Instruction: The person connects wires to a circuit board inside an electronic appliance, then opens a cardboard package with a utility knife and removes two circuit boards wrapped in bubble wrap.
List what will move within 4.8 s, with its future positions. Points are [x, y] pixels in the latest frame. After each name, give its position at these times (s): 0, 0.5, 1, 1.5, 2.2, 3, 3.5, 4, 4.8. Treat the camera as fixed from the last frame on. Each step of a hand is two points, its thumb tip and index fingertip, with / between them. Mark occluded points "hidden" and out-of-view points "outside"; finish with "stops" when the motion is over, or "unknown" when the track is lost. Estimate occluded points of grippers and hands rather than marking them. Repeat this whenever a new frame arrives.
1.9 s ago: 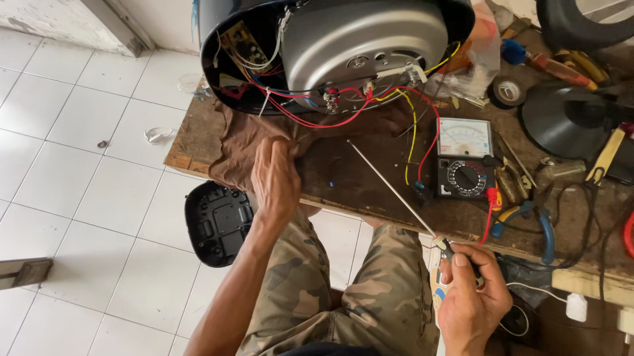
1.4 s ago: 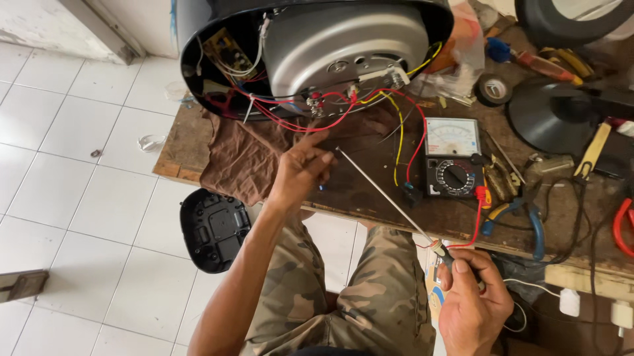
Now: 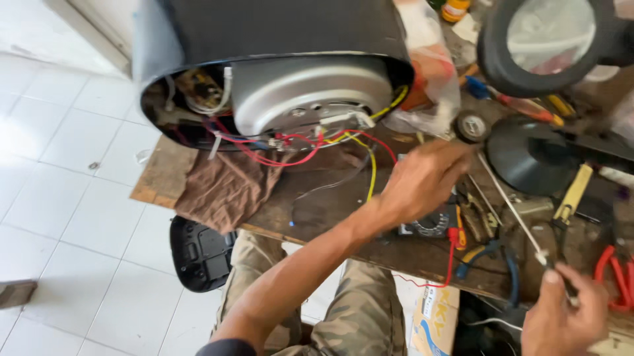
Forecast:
long screwdriver with black and white handle: [530, 237] [498, 191] stops
small yellow circuit board: [198, 89] [198, 89] [192, 101] [201, 106] [242, 180] [235, 182] [235, 184] [235, 183] [231, 187]
red double wire with connector: [282, 164] [282, 164] [282, 164] [282, 164] [322, 193] [295, 178] [285, 176] [284, 178] [273, 179]
left hand: [465, 171]/[467, 168] [221, 154]/[201, 131] [221, 157]/[210, 136] [236, 157]/[239, 146] [250, 223]/[248, 208] [246, 189]/[238, 166] [241, 188]/[242, 171] [252, 195]/[231, 167] [222, 189]/[211, 158]
right hand: [553, 277]/[562, 273] [463, 239]/[468, 219] [287, 169]/[300, 142] [309, 195]/[309, 181] [286, 220]/[283, 217] [255, 197]/[259, 197] [259, 197]/[263, 196] [248, 192]/[258, 200] [257, 179]/[257, 197]

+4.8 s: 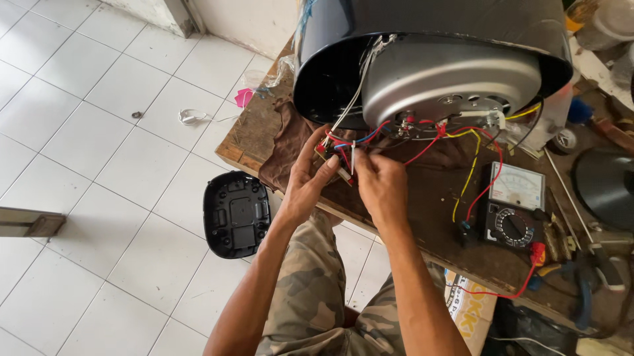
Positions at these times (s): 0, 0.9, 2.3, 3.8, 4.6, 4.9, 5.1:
small yellow circuit board: [335, 162] [341, 160] [344, 162] [338, 174] [346, 193] [354, 191] [364, 193]
red double wire with connector: [408, 162] [459, 189] stops
left hand: [336, 162]/[326, 130] [355, 179]/[339, 139] [357, 180]/[344, 146] [345, 184]/[333, 146] [352, 210]/[338, 164] [362, 208]/[346, 164] [369, 210]/[353, 169]
right hand: [360, 160]/[355, 177] [346, 161]/[348, 161] [332, 148]/[335, 145] [351, 150]/[346, 143] [401, 198]/[402, 189] [368, 224]/[390, 196] [373, 219]/[393, 193]

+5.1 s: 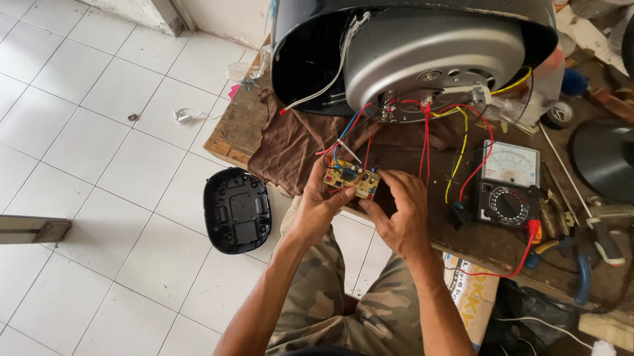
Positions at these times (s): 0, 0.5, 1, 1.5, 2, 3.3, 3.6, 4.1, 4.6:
small yellow circuit board: [352, 179] [357, 177] [360, 180] [367, 182] [355, 183] [357, 171] stops
translucent plastic bag: [545, 84] [545, 84] [545, 84] [545, 84] [545, 84] [545, 84] [545, 84] [548, 12] [602, 32]
orange taped cardboard package: [551, 65] [551, 65] [551, 65] [551, 65] [551, 65] [551, 65] [551, 65] [551, 65] [591, 35]
left hand: [357, 196]/[340, 156] [337, 201]/[326, 179] [366, 190]/[370, 182] [359, 184]/[376, 173] [351, 159]/[357, 148] [331, 148]/[334, 143] [304, 178]/[300, 154] [318, 194]/[312, 164] [320, 194]/[310, 165]
right hand: [361, 204]/[380, 177] [366, 199]/[385, 172] [362, 202]/[381, 174] [362, 202]/[380, 175] [362, 203]/[381, 177] [389, 197]/[391, 178] [532, 134]/[553, 114] [508, 69]/[564, 21] [611, 74]/[603, 80]

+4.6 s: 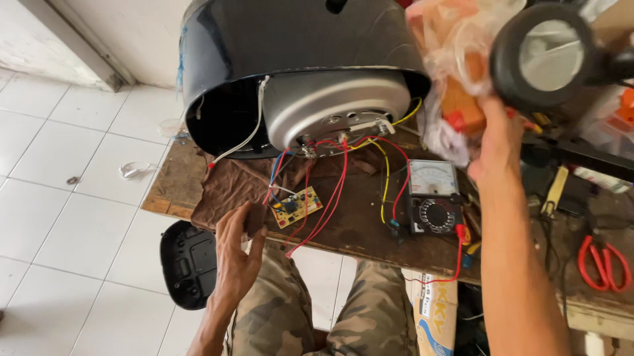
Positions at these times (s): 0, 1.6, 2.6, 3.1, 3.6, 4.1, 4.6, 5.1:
translucent plastic bag: [458, 69] [419, 227] outside outside [479, 348] [494, 352] stops
orange taped cardboard package: [456, 69] [373, 287] outside outside [336, 315] [344, 304] [340, 334] [344, 336]
left hand: [263, 235]/[250, 209] [360, 342]/[351, 286] outside outside/[324, 327] [314, 354]/[322, 282] [327, 349]/[324, 265] outside/[322, 303] outside/[323, 307]
right hand: [479, 98]/[477, 101] outside/[456, 322] outside outside [473, 346]/[483, 340] [497, 324]/[494, 311] [528, 239]/[526, 228] [546, 206]/[564, 205]

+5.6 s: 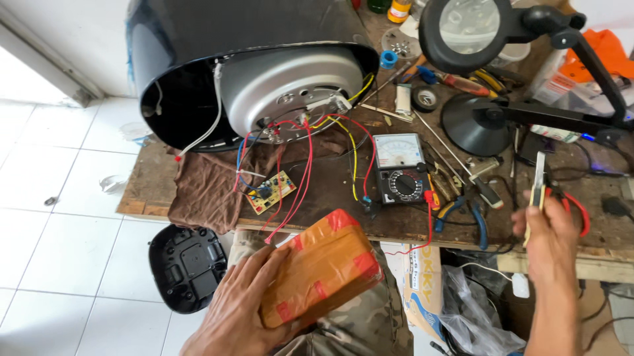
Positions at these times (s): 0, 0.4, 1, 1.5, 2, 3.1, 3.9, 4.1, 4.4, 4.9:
orange taped cardboard package: [317, 272] [317, 256] [316, 214] [300, 227] [313, 207] [306, 198] [307, 227] [310, 227] [311, 224] [302, 231]
pale yellow utility knife: [535, 198] [468, 197] [415, 204] [376, 202] [389, 199] [324, 235] [382, 205] [392, 230] [387, 227] [386, 218]
left hand: [305, 335]/[287, 252] [313, 313]/[290, 236] [313, 273]/[280, 206] [279, 276]/[207, 225] [281, 244]/[232, 182] [303, 246]/[237, 175] [249, 286]/[240, 216] [286, 320]/[228, 220] [280, 290]/[247, 222] [269, 267]/[240, 208]
right hand: [533, 212]/[525, 199] [472, 207]/[458, 221] [418, 220]/[413, 203] [382, 215]/[374, 203] [393, 196]/[387, 190] [342, 242]/[330, 220] [365, 222]/[375, 185] [369, 240]/[381, 208] [373, 239]/[381, 210] [389, 226]/[390, 203]

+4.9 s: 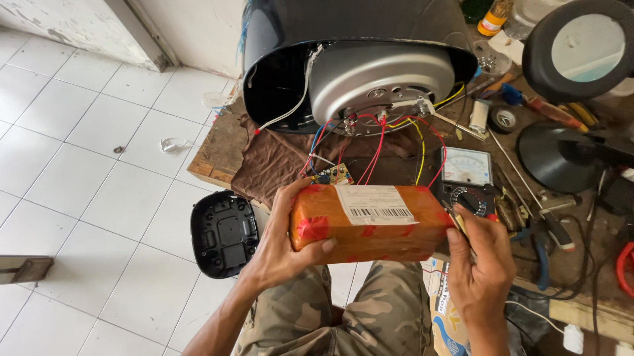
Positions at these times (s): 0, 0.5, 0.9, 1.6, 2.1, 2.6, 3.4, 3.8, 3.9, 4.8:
orange taped cardboard package: [369, 222] [373, 216] [376, 216] [369, 207] [362, 209] [361, 208] [354, 215] [358, 202] [355, 197] [393, 214]
pale yellow utility knife: [463, 227] [361, 231] [373, 224] [520, 239] [426, 221] [423, 216] [431, 211] [438, 221] [435, 224] [468, 264]
left hand: [332, 249]/[311, 188] [340, 236]/[318, 174] [344, 233]/[320, 173] [327, 217]/[310, 166] [325, 213]/[322, 198] [326, 190]/[324, 193] [342, 192]/[345, 189] [388, 166]/[396, 165] [389, 165]/[396, 165] [369, 173]/[390, 164]
right hand: [455, 238]/[461, 215] [380, 240]/[359, 219] [401, 235]/[371, 216] [506, 251]/[513, 240] [413, 230]/[440, 200] [410, 222]/[436, 194] [411, 220]/[430, 194] [411, 232]/[432, 203] [407, 234]/[430, 205] [435, 270]/[469, 218]

